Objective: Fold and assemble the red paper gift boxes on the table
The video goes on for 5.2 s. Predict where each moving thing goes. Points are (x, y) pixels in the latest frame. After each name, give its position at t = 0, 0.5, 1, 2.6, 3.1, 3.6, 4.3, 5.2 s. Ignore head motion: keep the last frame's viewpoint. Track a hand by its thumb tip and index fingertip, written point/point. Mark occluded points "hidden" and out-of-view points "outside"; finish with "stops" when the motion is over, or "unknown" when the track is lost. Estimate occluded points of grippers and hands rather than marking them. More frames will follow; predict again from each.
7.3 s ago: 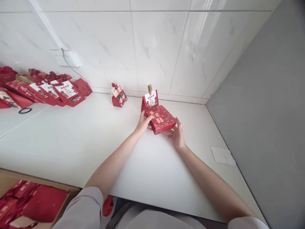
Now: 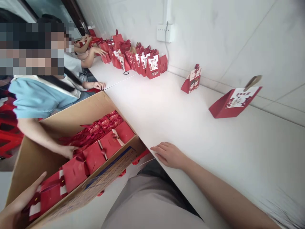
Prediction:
red and pink gift box with cartoon couple: (192, 80) (192, 80) (192, 80) (199, 118) (204, 122) (208, 131) (220, 128) (221, 116)
right hand: (156, 154)/(151, 150) (156, 150)/(151, 146) (157, 162)/(154, 151) unknown

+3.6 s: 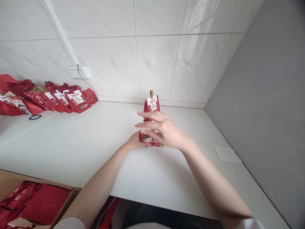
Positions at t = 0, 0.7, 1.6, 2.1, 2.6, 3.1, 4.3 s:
red and pink gift box with cartoon couple: (152, 138) (156, 132) (152, 123) (151, 122) stops
left hand: (153, 144)/(152, 132) (154, 140)/(154, 129) (143, 124)/(141, 119) (141, 124)/(146, 123) (149, 133)/(146, 120) (147, 129)/(145, 127) (147, 127)/(150, 119)
right hand: (148, 131)/(140, 128) (171, 121)/(168, 120) (161, 123)/(158, 120) (160, 126)/(157, 126) (151, 132)/(154, 124) (154, 129)/(153, 126) (156, 131)/(153, 128)

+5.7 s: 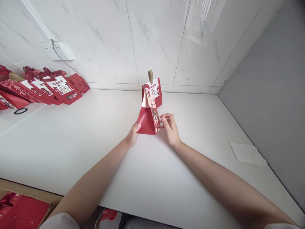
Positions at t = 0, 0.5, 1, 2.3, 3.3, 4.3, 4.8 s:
red and pink gift box with cartoon couple: (149, 114) (149, 115) (147, 123) (149, 124) (141, 121) (158, 134) (157, 132)
left hand: (140, 121)/(149, 116) (139, 117)/(146, 113) (138, 115)/(149, 123) (138, 114)/(150, 124) (133, 114)/(136, 113) (154, 132)/(153, 125) (153, 130)/(152, 123)
right hand: (164, 118)/(162, 119) (159, 120)/(157, 110) (158, 125)/(155, 113) (164, 117)/(152, 128) (151, 136)/(148, 120) (160, 115)/(159, 102) (175, 121)/(170, 120)

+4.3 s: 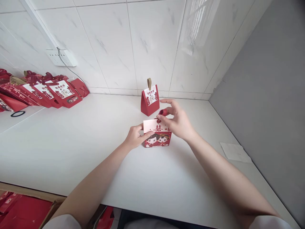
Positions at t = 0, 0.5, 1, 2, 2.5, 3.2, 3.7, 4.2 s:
red and pink gift box with cartoon couple: (157, 134) (156, 132) (157, 132) (158, 125) (155, 139) (155, 141) (158, 141) (157, 139)
left hand: (153, 132)/(152, 127) (152, 131)/(151, 125) (152, 130)/(151, 126) (149, 132)/(150, 122) (156, 134)/(154, 131) (154, 134)/(153, 137) (156, 137)/(157, 140) (155, 135)/(156, 138)
right hand: (159, 116)/(158, 105) (171, 122)/(167, 121) (174, 118)/(171, 120) (174, 115)/(172, 115) (165, 131)/(163, 134) (162, 135)/(162, 135) (162, 139)/(164, 137) (162, 133)/(163, 136)

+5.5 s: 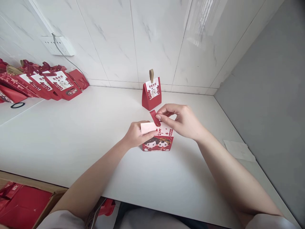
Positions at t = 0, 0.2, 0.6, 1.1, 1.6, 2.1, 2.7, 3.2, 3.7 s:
red and pink gift box with cartoon couple: (158, 137) (158, 137) (156, 133) (156, 132) (154, 128) (153, 125) (149, 114) (157, 116) (148, 107)
left hand: (157, 133)/(154, 131) (157, 133)/(154, 131) (155, 130)/(152, 124) (154, 129)/(152, 121) (152, 131)/(151, 121) (147, 139)/(150, 124) (142, 126)/(143, 114) (149, 130)/(151, 111) (136, 111)/(133, 114)
right hand: (160, 115)/(158, 119) (163, 121)/(148, 111) (180, 117)/(171, 116) (176, 122)/(170, 122) (173, 115)/(170, 116) (171, 117)/(169, 115) (158, 118)/(155, 117) (159, 115)/(156, 116) (166, 112)/(150, 111)

